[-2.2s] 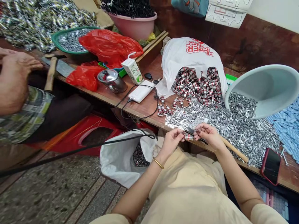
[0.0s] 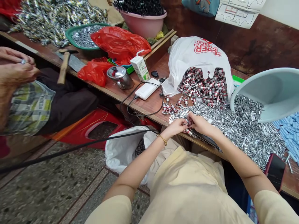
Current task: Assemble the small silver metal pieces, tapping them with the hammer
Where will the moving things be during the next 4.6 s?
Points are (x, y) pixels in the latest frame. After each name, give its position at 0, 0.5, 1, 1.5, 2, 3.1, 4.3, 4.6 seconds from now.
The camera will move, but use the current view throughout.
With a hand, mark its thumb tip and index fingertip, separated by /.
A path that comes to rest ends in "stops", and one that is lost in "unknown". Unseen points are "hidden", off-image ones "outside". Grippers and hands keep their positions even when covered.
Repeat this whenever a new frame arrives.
small wooden-handled hammer: hidden (219, 135) (219, 135) (218, 137) (219, 138) (218, 139) stops
right hand: (193, 126)/(188, 122) (219, 135)/(219, 135) (220, 138)/(221, 136) (219, 138)/(219, 137) (218, 138)/(219, 137) stops

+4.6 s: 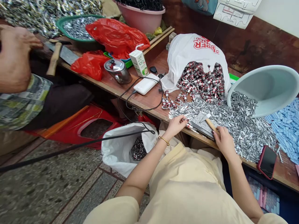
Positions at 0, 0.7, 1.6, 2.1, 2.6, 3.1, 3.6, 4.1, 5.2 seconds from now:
small wooden-handled hammer: (217, 133) (217, 132) (217, 133) (223, 137) (223, 137) (223, 137) (220, 136) (213, 134) (210, 131)
red and silver metal fitting: (189, 124) (189, 124) (189, 125) (189, 126) (191, 128) (193, 130) (185, 125) (189, 126) (188, 125)
left hand: (186, 122)/(186, 122) (186, 121)/(186, 123) (186, 122)/(186, 123) (186, 122)/(186, 122) (188, 123)/(188, 125) (191, 130)/(192, 130) (185, 121)/(184, 122) (187, 122)/(186, 123) (185, 121)/(185, 121)
right hand: (214, 132)/(215, 130) (214, 132)/(215, 130) (215, 132)/(215, 130) (219, 125)/(219, 125) (199, 128)/(198, 124) (197, 133)/(194, 131) (220, 138)/(220, 136) (215, 141)/(208, 132) (214, 140)/(207, 130)

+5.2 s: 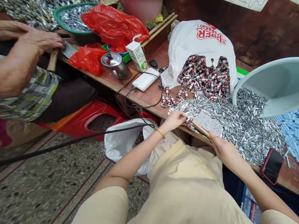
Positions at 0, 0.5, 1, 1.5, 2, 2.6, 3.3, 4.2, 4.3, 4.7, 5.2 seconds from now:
small wooden-handled hammer: (210, 137) (218, 134) (227, 142) stops
red and silver metal fitting: (188, 124) (188, 127) (188, 119) (193, 120) (196, 123) (200, 132) (206, 136) (203, 138) (204, 138) (200, 135) (196, 133)
small silver metal piece: hidden hidden hidden (226, 117) (202, 123) (203, 133) (211, 136) hidden hidden hidden hidden
left hand: (185, 120)/(185, 121) (185, 121)/(186, 121) (188, 116)/(188, 117) (189, 122)/(192, 119) (191, 124)/(194, 124) (199, 135)/(200, 134) (203, 136)/(207, 136) (203, 138)/(204, 138) (202, 137)/(204, 138) (199, 133)/(200, 135) (194, 129)/(194, 131)
right hand: (214, 142)/(208, 131) (219, 141)/(216, 130) (234, 124)/(230, 120) (227, 119)/(225, 119) (207, 124)/(205, 125) (206, 132)/(201, 134) (209, 139)/(209, 135) (208, 140)/(206, 138) (208, 139)/(206, 137) (203, 136)/(202, 134) (199, 134)/(197, 131)

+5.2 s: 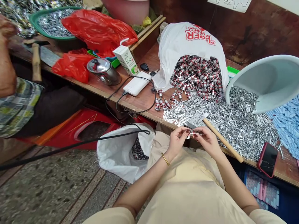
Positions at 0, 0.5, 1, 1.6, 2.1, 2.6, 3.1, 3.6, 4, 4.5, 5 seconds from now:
red and silver metal fitting: (192, 134) (191, 133) (190, 134) (189, 136) (190, 134) (192, 140) (183, 127) stops
small silver metal pin: hidden hidden hidden hidden hidden hidden hidden hidden (199, 104) (191, 119) (186, 122)
left hand: (190, 131)/(190, 132) (189, 130)/(188, 131) (189, 131)/(188, 132) (188, 133)/(189, 134) (187, 131)/(187, 133) (191, 139)/(193, 139) (182, 123)/(179, 126) stops
right hand: (196, 135)/(193, 133) (194, 134)/(191, 131) (194, 134)/(191, 132) (193, 133)/(190, 132) (202, 127)/(199, 126) (197, 142)/(194, 141) (203, 120)/(200, 120) (196, 109)/(193, 110) (199, 104)/(199, 103) (189, 123)/(190, 119) (191, 122)/(186, 126)

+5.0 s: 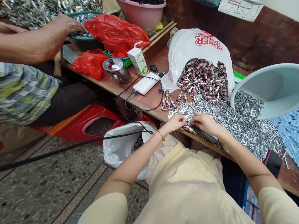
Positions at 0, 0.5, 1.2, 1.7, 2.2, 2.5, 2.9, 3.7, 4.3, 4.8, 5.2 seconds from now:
small wooden-handled hammer: hidden hidden hidden (216, 138) (206, 134) (206, 134) (213, 134) (227, 141) (228, 144) (231, 140) (231, 140)
red and silver metal fitting: (188, 128) (188, 127) (189, 127) (189, 127) (188, 127) (188, 127) (189, 127) (151, 148) hidden hidden hidden
red and silver metal fitting: hidden hidden hidden hidden hidden hidden hidden (164, 107) (165, 101) (175, 102) (185, 120)
left hand: (188, 124)/(185, 125) (186, 124)/(186, 125) (187, 125)/(185, 125) (186, 124)/(186, 125) (187, 124)/(186, 125) (187, 124)/(186, 125) (185, 124)/(188, 128) (148, 144)/(152, 145) (168, 107)/(174, 104) (180, 104)/(178, 102) (186, 118)/(187, 118)
right hand: (195, 123)/(191, 126) (192, 122)/(189, 124) (206, 127)/(207, 125) (218, 141)/(211, 131) (215, 141)/(205, 128) (216, 140)/(205, 128) (218, 141)/(210, 127) (229, 145)/(223, 134) (230, 143)/(225, 134) (227, 115)/(225, 115) (233, 114)/(230, 113)

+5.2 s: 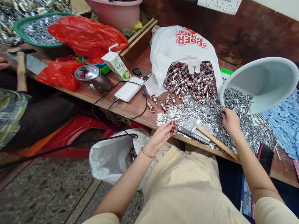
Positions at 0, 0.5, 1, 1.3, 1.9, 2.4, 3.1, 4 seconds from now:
red and silver metal fitting: (174, 126) (176, 127) (183, 130) (188, 134) (188, 137) (191, 141) (188, 140) (190, 145)
small silver metal piece: hidden (218, 116) (213, 123) (194, 132) (193, 135) (197, 141) (194, 140) (199, 147)
left hand: (174, 125)/(175, 124) (179, 128)/(180, 125) (185, 132)/(185, 128) (186, 134)/(189, 133) (186, 138)/(190, 135) (191, 144)/(193, 140) (186, 140)/(189, 137) (188, 147)/(193, 146)
right hand: (223, 114)/(220, 112) (219, 117)/(216, 117) (211, 124)/(211, 123) (197, 133)/(193, 134) (194, 138)/(196, 139) (195, 141)/(202, 144) (189, 143)/(189, 140) (191, 149)/(195, 150)

